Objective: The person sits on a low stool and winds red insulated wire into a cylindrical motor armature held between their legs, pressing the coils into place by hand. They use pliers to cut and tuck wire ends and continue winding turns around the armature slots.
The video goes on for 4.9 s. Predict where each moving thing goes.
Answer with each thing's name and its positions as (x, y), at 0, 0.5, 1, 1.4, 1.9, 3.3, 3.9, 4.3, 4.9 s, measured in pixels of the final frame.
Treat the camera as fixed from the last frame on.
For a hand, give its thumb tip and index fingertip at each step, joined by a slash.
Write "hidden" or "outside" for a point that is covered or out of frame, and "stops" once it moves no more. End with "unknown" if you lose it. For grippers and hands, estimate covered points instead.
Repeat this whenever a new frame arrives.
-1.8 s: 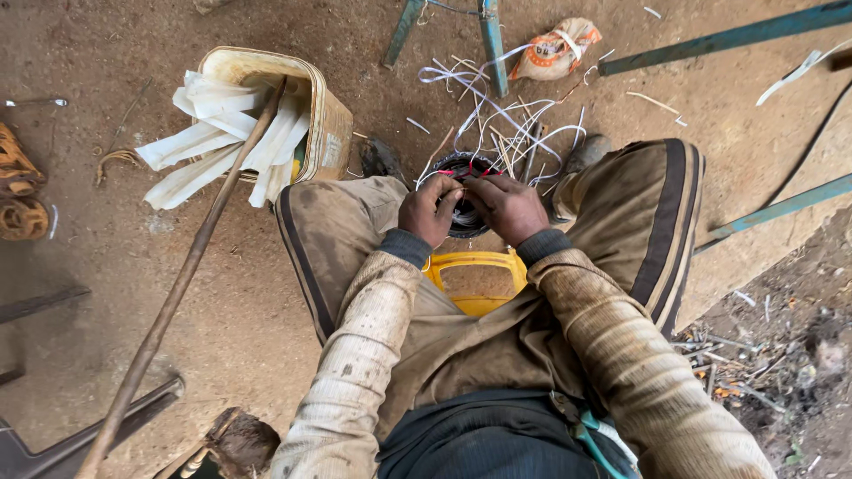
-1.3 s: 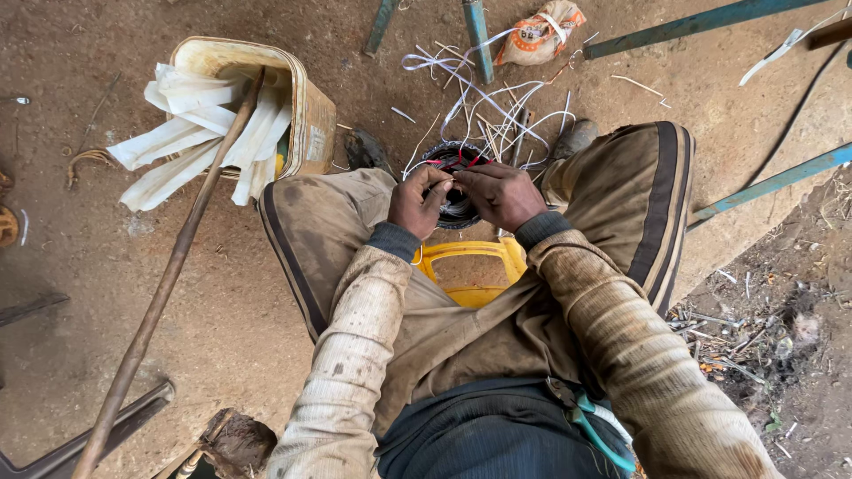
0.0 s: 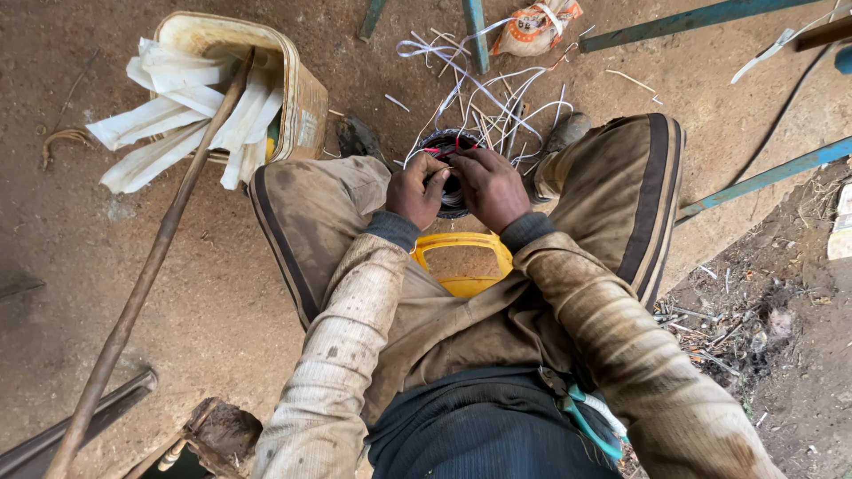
left hand: (445, 172)/(439, 170) (442, 173)/(436, 172) (438, 167)/(434, 166) (445, 173)/(440, 172) (440, 164)/(437, 164) (443, 163)/(438, 163) (446, 155)/(443, 156) stops
right hand: (461, 175)/(456, 158) (458, 174)/(459, 173) (457, 174)/(453, 158) (457, 173)/(458, 176) (458, 171)/(452, 150) (456, 158)/(454, 164) (454, 160)/(459, 148) (456, 163)/(457, 156) (456, 170)/(451, 152)

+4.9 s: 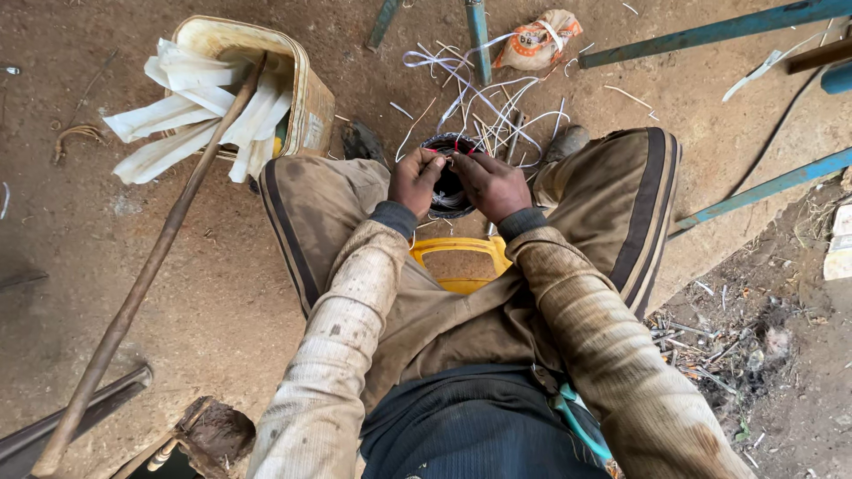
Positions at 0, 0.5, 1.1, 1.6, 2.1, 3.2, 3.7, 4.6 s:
left hand: (445, 159)/(446, 160) (447, 165)/(447, 164) (443, 159)/(445, 160) (448, 165)/(448, 165) (430, 161)/(441, 168) (457, 164)/(455, 167) (440, 160)/(444, 167) (430, 149)/(433, 152)
right hand: (459, 174)/(455, 155) (464, 160)/(463, 167) (457, 166)/(459, 153) (458, 171)/(462, 176) (455, 171)/(460, 182) (468, 167)/(472, 176) (453, 169)/(459, 157) (447, 169)/(452, 151)

